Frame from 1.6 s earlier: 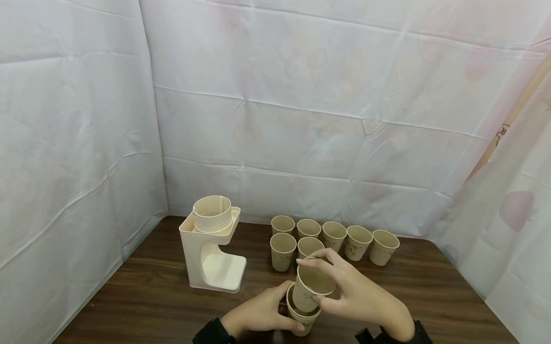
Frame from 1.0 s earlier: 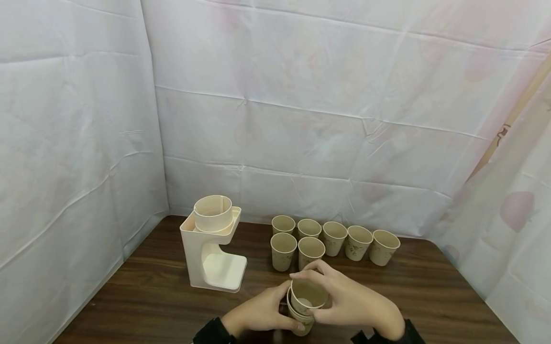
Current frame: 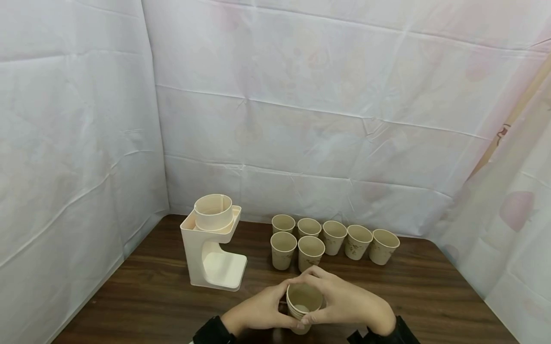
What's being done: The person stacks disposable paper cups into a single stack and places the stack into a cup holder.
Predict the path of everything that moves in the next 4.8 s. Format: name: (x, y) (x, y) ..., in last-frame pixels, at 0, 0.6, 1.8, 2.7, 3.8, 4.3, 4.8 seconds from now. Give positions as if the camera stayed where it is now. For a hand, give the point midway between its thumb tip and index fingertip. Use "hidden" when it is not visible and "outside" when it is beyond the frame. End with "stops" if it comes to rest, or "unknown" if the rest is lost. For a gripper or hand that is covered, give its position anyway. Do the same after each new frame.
stack of beige paper cups: (301, 322) (302, 314) (303, 306) stops
right hand: (295, 305) (295, 305) (306, 272) (312, 254) (303, 248) stops

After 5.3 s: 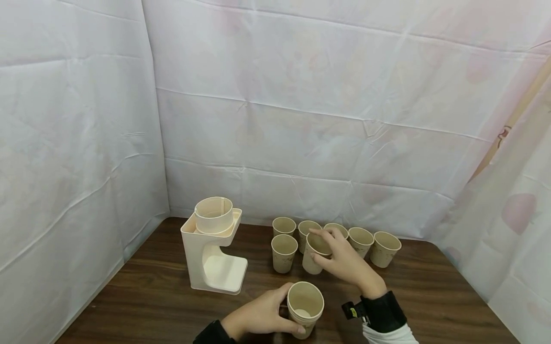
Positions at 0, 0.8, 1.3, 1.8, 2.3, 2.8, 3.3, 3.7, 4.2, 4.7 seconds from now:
stack of beige paper cups: (305, 309) (305, 309) (305, 309) (304, 316) (302, 321) (303, 324) (302, 325) (302, 325) (302, 323) (303, 314)
beige paper cup: (316, 253) (326, 246) (324, 253) (318, 273) (312, 286) (308, 292) (306, 297) (304, 301) stops
right hand: (309, 244) (320, 239) (320, 246) (312, 266) (306, 281) (298, 292) (296, 302) (295, 307) (295, 309) (291, 302)

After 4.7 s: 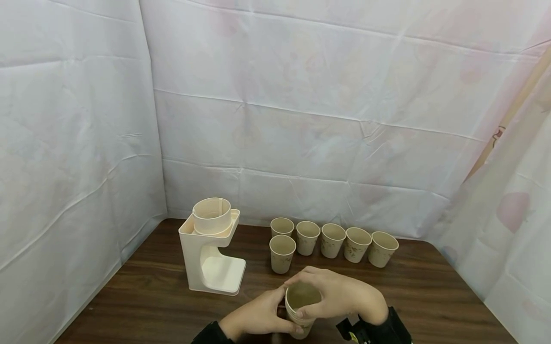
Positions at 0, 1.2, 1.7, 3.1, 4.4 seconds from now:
right hand: (290, 301) (295, 273) (295, 264) (278, 249) (274, 253)

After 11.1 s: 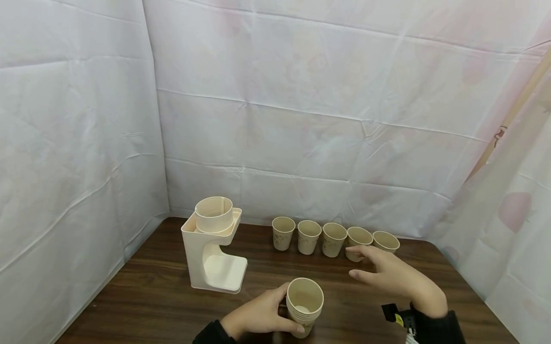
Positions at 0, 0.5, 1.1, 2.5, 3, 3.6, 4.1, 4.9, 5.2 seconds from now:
beige paper cup: (386, 243) (386, 243) (383, 247) (383, 250) (388, 250) (390, 254) (380, 253) (353, 258) (341, 262)
right hand: (348, 263) (371, 243) (383, 244) (379, 241) (383, 240) (384, 243) (376, 245) (350, 249) (337, 254)

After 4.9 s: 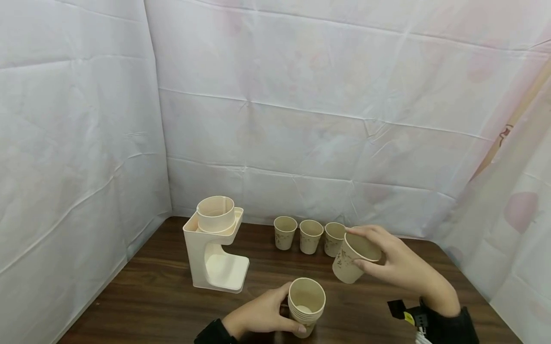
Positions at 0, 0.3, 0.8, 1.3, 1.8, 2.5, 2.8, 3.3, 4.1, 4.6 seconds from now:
stack of beige paper cups: (306, 307) (306, 307) (305, 312) (304, 317) (303, 320) (303, 323) (304, 323) (304, 319) (304, 312) (305, 309)
beige paper cup: (355, 258) (344, 262) (324, 274) (315, 283) (311, 291) (307, 299) stops
right hand: (352, 250) (340, 254) (318, 268) (309, 277) (301, 291) (296, 303) (297, 303) (297, 305) (301, 303) (303, 303)

